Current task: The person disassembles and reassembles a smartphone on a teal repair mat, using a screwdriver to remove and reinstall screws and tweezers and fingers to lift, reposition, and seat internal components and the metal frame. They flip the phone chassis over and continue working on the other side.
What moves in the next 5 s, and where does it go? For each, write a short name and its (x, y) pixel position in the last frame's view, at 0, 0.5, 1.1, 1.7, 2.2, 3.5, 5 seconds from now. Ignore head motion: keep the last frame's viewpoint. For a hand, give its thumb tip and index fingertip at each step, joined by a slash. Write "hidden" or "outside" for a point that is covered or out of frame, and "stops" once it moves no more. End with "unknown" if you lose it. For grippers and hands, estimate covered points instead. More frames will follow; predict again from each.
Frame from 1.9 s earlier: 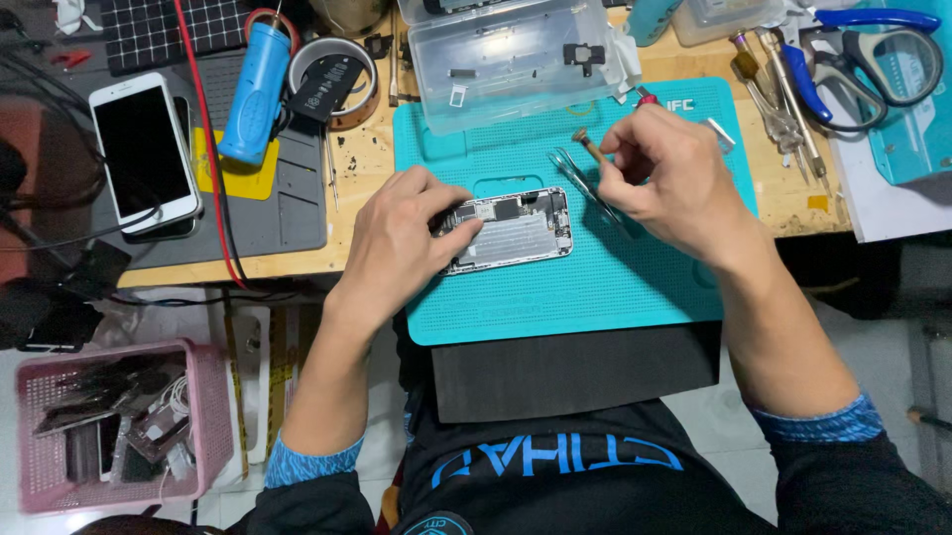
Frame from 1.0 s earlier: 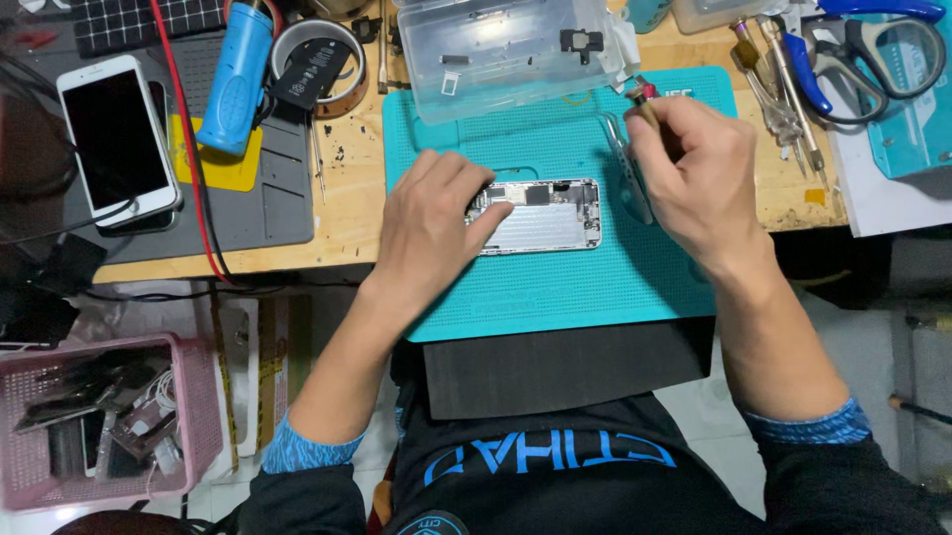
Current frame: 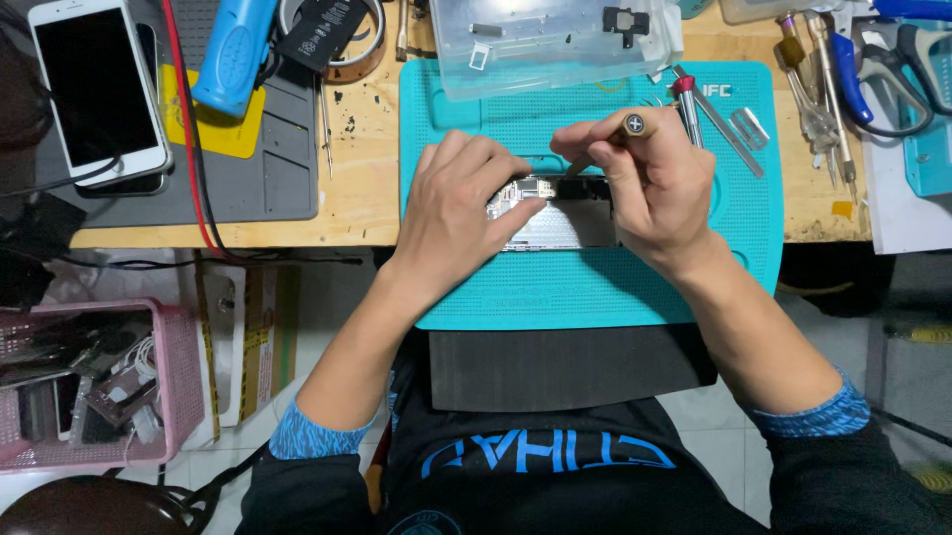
opened smartphone chassis: (556, 214) (556, 214) (557, 211) (553, 212) (553, 212) (559, 210) (582, 219)
bronze precision screwdriver: (602, 150) (589, 140) (580, 142) (577, 144) (577, 140) (637, 111) (641, 128)
left hand: (537, 204)/(524, 173) (536, 205)/(522, 174) (533, 200)/(520, 170) (530, 200)/(517, 173) (532, 201)/(518, 174) (502, 161)/(485, 111) (526, 245)/(541, 121)
right hand: (603, 135)/(600, 131) (567, 145)/(583, 96) (574, 162)/(568, 101) (562, 160)/(565, 86) (567, 169)/(567, 91) (623, 138)/(669, 32) (624, 145)/(671, 84)

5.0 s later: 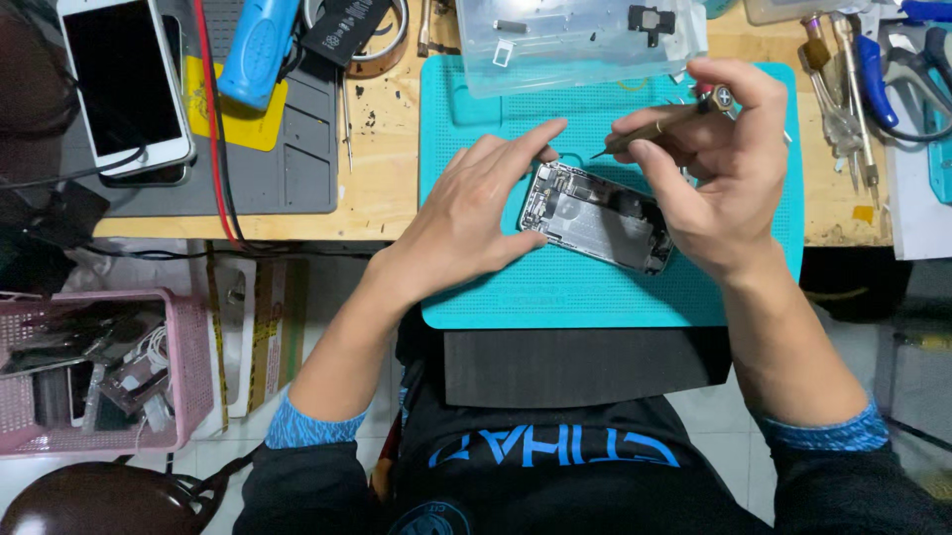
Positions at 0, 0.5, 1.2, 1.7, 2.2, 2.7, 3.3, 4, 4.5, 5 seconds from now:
opened smartphone chassis: (598, 218) (598, 214) (596, 205) (593, 203) (556, 197) (542, 202) (545, 194) (551, 202) (537, 202) (539, 184)
bronze precision screwdriver: (660, 128) (648, 133) (618, 140) (603, 145) (522, 136) (506, 124) (505, 130) (507, 120) (499, 124) (497, 132)
left hand: (539, 243)/(560, 119) (544, 237)/(559, 113) (552, 241)/(559, 120) (552, 241)/(554, 118) (518, 232)/(507, 111) (525, 232)/(482, 100) (523, 233)/(505, 127) (509, 188)/(488, 143) (478, 178)/(485, 127) (497, 192)/(490, 131)
right hand: (643, 144)/(694, 84) (633, 146)/(647, 125) (600, 156)/(628, 120) (587, 155)/(609, 123) (510, 150)/(507, 92) (488, 134)/(485, 86) (513, 150)/(488, 112) (502, 132)/(493, 75) (502, 150)/(477, 88) (495, 157)/(481, 87)

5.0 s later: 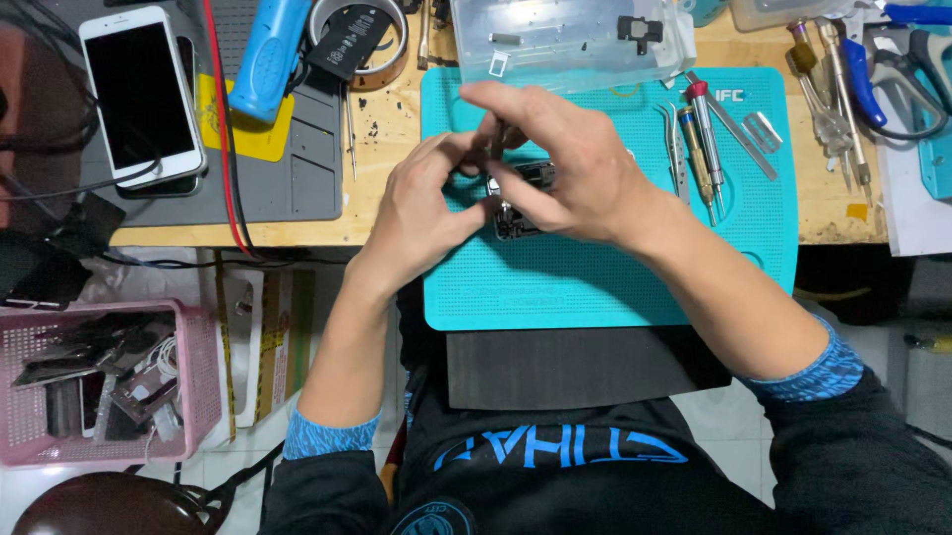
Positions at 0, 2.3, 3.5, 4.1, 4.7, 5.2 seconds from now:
opened smartphone chassis: (538, 190) (569, 194) (557, 191) (535, 184) (540, 180) (527, 177)
bronze precision screwdriver: (495, 140) hidden (519, 160) (497, 156) stops
left hand: (497, 198)/(489, 140) (491, 193)/(493, 140) (506, 235)/(500, 158) (504, 230)/(494, 174) (507, 230)/(490, 165) (507, 229)/(489, 160)
right hand: (494, 164)/(479, 97) outside (512, 177)/(508, 108) (489, 164)/(472, 113) (493, 171)/(459, 128) (491, 176)/(451, 126)

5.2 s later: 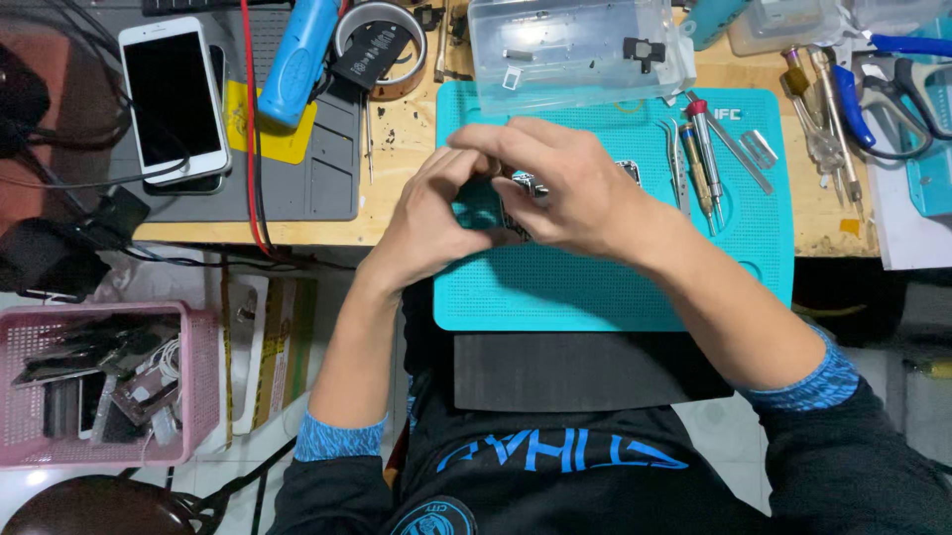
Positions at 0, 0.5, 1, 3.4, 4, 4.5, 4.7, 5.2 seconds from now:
opened smartphone chassis: (533, 189) (533, 188) (533, 190) (577, 206) stops
bronze precision screwdriver: (501, 166) (498, 167) (500, 166) hidden (583, 163) (653, 141) (646, 145) (630, 151)
left hand: (512, 238)/(497, 172) (513, 237)/(497, 171) (513, 238)/(497, 174) (532, 255)/(504, 130) (527, 249)/(509, 134) (528, 252)/(518, 147) stops
right hand: (499, 185)/(464, 136) (496, 191)/(467, 129) (496, 189)/(469, 125) (576, 24)/(560, 20) (582, 174)/(606, 105) (638, 156)/(662, 127) (628, 157)/(653, 138) (615, 167)/(652, 116)

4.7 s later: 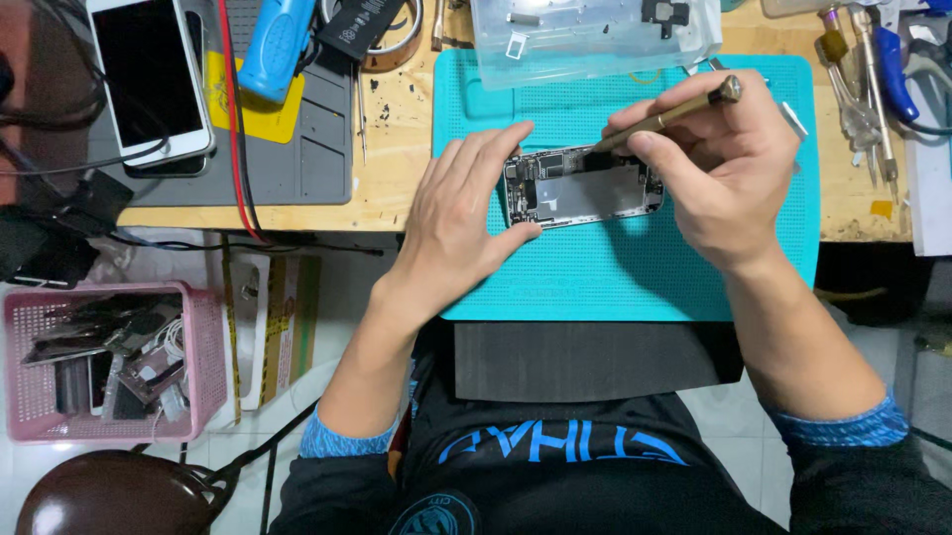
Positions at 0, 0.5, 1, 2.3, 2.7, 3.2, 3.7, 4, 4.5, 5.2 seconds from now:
opened smartphone chassis: (583, 186) (581, 184) (584, 183) (583, 186) (576, 177) (563, 193) (567, 176) (589, 160) (574, 151) (573, 150)
bronze precision screwdriver: (662, 119) (645, 126) (680, 106) (558, 182) (524, 192) (518, 181) (529, 149) (556, 128) (545, 115) (544, 115)
left hand: (534, 235)/(524, 125) (534, 233)/(524, 126) (535, 230)/(524, 127) (530, 227)/(520, 127) (529, 224)/(514, 140) (537, 222)/(532, 126) (541, 213)/(539, 118) (553, 204)/(551, 111) (542, 183)/(542, 82) (547, 181)/(542, 83)
right hand: (642, 132)/(670, 111) (627, 142)/(670, 87) (660, 119)/(721, 57) (551, 197)/(549, 136) (528, 194)/(499, 152) (522, 202)/(489, 143) (533, 173)/(504, 107) (547, 157)/(540, 79) (529, 140)/(530, 60) (531, 146)/(527, 60)

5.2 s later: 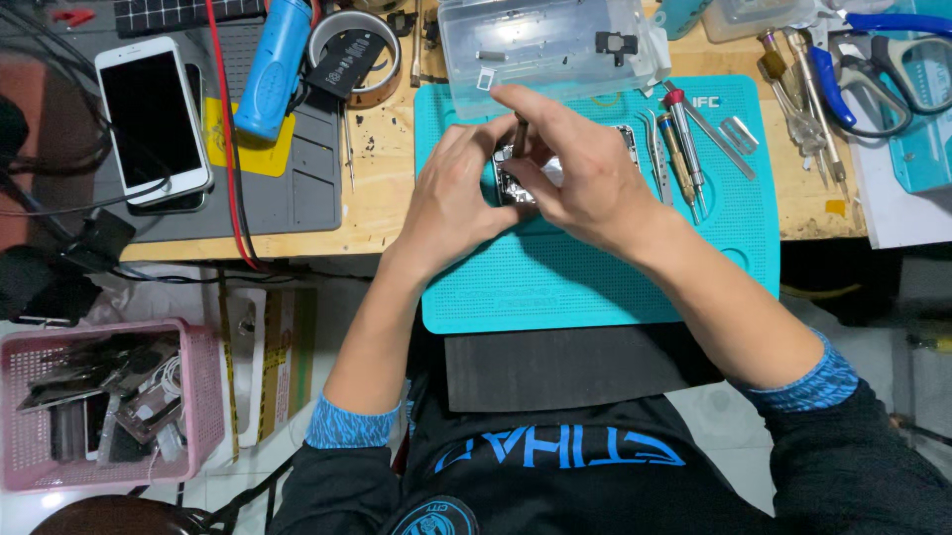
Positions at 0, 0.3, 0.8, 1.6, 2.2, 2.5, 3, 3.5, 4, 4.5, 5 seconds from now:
opened smartphone chassis: (550, 171) (555, 170) (554, 170) (572, 170) (560, 173) (566, 173) (565, 173) (539, 178) (539, 171) (528, 173) (529, 172)
bronze precision screwdriver: (519, 140) (520, 139) (526, 136) (552, 138) (573, 140) (548, 159) (540, 159) (509, 165) (502, 159) (500, 157) (496, 153)
left hand: (528, 201)/(517, 111) (531, 202)/(521, 113) (527, 208)/(521, 111) (534, 208)/(519, 121) (517, 212)/(518, 121) (512, 213)/(515, 123) (516, 210)/(517, 121) (507, 220)/(497, 138) (517, 209)/(505, 146) stops
right hand: (510, 168)/(499, 91) (514, 164)/(502, 85) (513, 164)/(508, 77) outside/(457, 6) (562, 156)/(584, 86) (541, 178)/(546, 104) (535, 179)/(530, 107) (496, 183)/(482, 129) (503, 173)/(477, 130) (497, 177)/(470, 124) (494, 177)/(463, 124)

